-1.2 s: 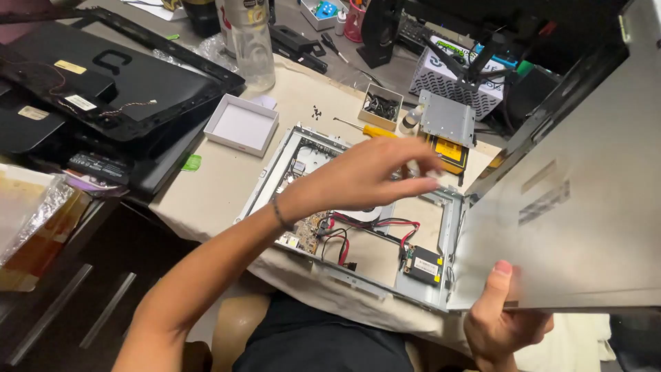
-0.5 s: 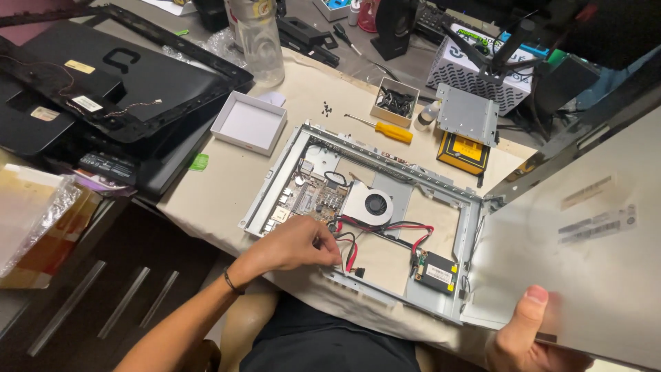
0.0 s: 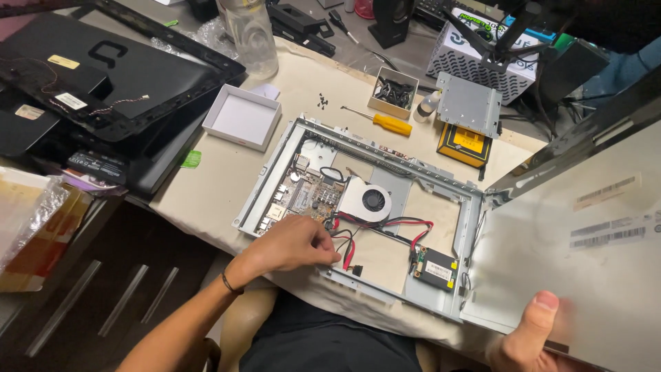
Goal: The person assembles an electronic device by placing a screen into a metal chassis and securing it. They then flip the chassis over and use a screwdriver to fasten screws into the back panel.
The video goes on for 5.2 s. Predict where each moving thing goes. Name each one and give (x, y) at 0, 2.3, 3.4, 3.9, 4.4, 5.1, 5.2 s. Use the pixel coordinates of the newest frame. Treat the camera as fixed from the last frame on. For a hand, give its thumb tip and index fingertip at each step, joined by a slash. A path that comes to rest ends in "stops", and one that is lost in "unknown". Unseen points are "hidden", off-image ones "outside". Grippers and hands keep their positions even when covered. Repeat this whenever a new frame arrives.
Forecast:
LCD screen panel with silver frame: (589, 238) (572, 232) hidden hidden (580, 232) (579, 212) (578, 207)
left hand: (336, 264)/(328, 266) (312, 219)/(311, 224) (307, 224)/(307, 224) (310, 221)/(307, 220) (312, 221)/(307, 222) (312, 221)/(318, 218) (321, 220)/(318, 218)
right hand: (543, 332)/(548, 307) (558, 285)/(560, 303) unknown

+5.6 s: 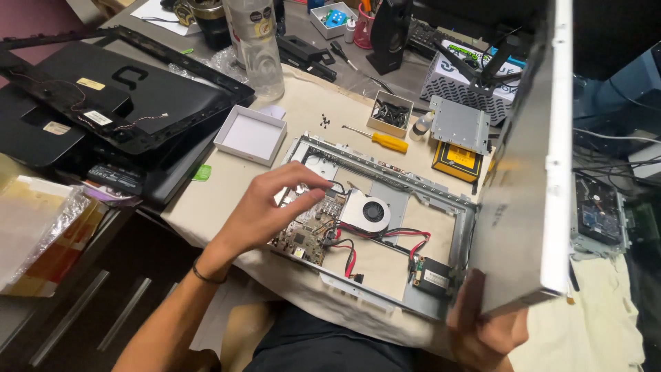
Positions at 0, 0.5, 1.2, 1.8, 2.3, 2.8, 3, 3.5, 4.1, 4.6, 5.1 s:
LCD screen panel with silver frame: (522, 176) (381, 200) (367, 216) (374, 222) (372, 225) stops
left hand: (321, 195)/(330, 187) (286, 108)/(326, 117) (289, 165)/(293, 147) (290, 175)/(292, 157) (272, 164)/(280, 154) (276, 160)/(287, 154) (279, 162)/(288, 156) (282, 164)/(289, 157) (283, 166)/(290, 159) (304, 154)/(300, 137) (316, 143)/(305, 132)
right hand: (478, 274)/(479, 274) (405, 266)/(367, 244) (339, 277)/(349, 226) (404, 182)/(419, 172) (405, 182)/(415, 173) (403, 185)/(412, 176) (402, 186)/(411, 176) (400, 185)/(412, 178) (398, 187)/(412, 180) (469, 208)/(473, 194) (493, 221)/(485, 206)

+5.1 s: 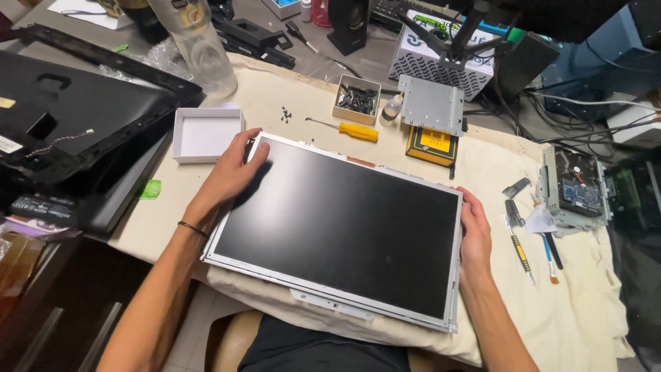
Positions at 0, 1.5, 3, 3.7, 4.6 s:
LCD screen panel with silver frame: (339, 227) (345, 231) (359, 232) (357, 229) (352, 233)
left hand: (268, 142)/(259, 129) (257, 138)/(263, 134) (248, 161)/(256, 148) (252, 167)/(256, 147) (248, 179)/(253, 158)
right hand: (467, 207)/(458, 190) (485, 200)/(461, 189) (442, 190)/(455, 182) (446, 188)/(456, 181) (455, 188)/(455, 182)

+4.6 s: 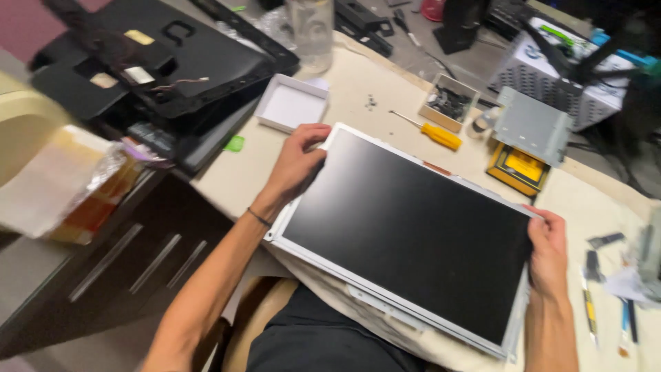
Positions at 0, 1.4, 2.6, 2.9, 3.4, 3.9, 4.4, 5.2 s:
LCD screen panel with silver frame: (409, 234) (407, 221) (411, 219) (412, 219) (412, 217) (410, 223) (409, 226) (412, 233)
left hand: (324, 154)/(333, 135) (333, 145)/(337, 127) (333, 144)/(343, 125) (335, 143)/(344, 124) (332, 141)/(339, 126) (336, 145)/(343, 127) (331, 142)/(331, 129) (333, 135)/(336, 133)
right hand: (536, 218)/(536, 213) (484, 186)/(498, 191) (484, 168)/(518, 199) (483, 168)/(519, 195) (484, 166)/(520, 195) (480, 172)/(515, 198) (483, 169)/(494, 209) (479, 176)/(505, 210)

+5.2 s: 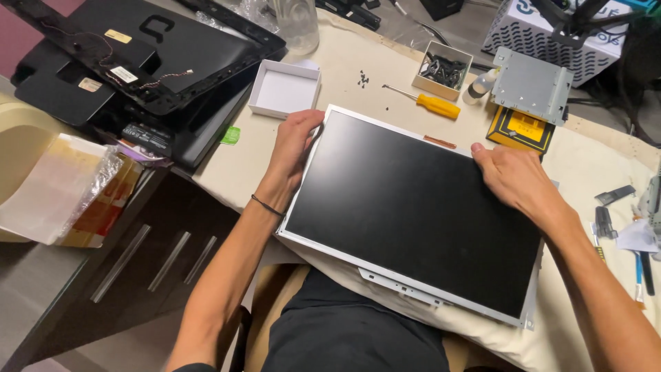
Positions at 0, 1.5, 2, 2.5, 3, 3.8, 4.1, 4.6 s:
LCD screen panel with silver frame: (413, 209) (409, 217) (407, 212) (403, 217) (405, 218) (403, 219) (407, 217) (407, 215)
left hand: (325, 117)/(327, 116) (349, 115)/(345, 113) (347, 118)/(345, 118) (336, 115)/(328, 112) (341, 115)/(324, 120) (324, 146)/(311, 148) (381, 167)/(388, 150) (419, 170)/(417, 151)
right hand: (476, 145)/(504, 177) (483, 157)/(486, 170) (531, 176)/(537, 168) (523, 179)/(513, 193) (531, 185)/(517, 200) (529, 226)/(524, 231) (471, 203)/(471, 181) (430, 174)/(433, 152)

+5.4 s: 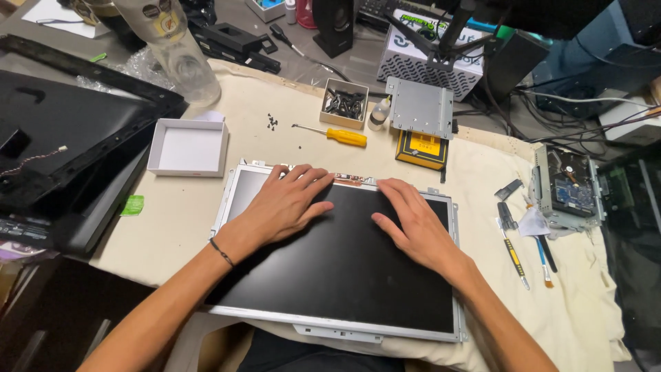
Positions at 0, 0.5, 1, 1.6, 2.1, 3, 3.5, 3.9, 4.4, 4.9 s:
LCD screen panel with silver frame: (335, 250) (335, 253) (336, 254) (335, 253) (366, 205) hidden hidden hidden hidden hidden
metal chassis with circuit board: (334, 252) (334, 256) (335, 257) (334, 256) (366, 198) (343, 243) (334, 231) (329, 228) (336, 224) (343, 225)
left hand: (331, 205)/(330, 180) (237, 224)/(232, 198) (230, 227)/(237, 237) (228, 221)/(234, 233) (218, 194)/(217, 196) (227, 216)/(241, 210) (221, 195)/(218, 202) (187, 196)/(222, 184) (349, 225)/(358, 216) (419, 241)/(425, 223)
right hand: (376, 216)/(376, 189) (455, 247)/(461, 227) (449, 251)/(443, 259) (450, 257)/(440, 244) (500, 238)/(511, 239) (470, 271)/(464, 283) (459, 261)/(446, 258) (467, 280)/(438, 246) (450, 225)/(447, 214) (439, 242)/(439, 230)

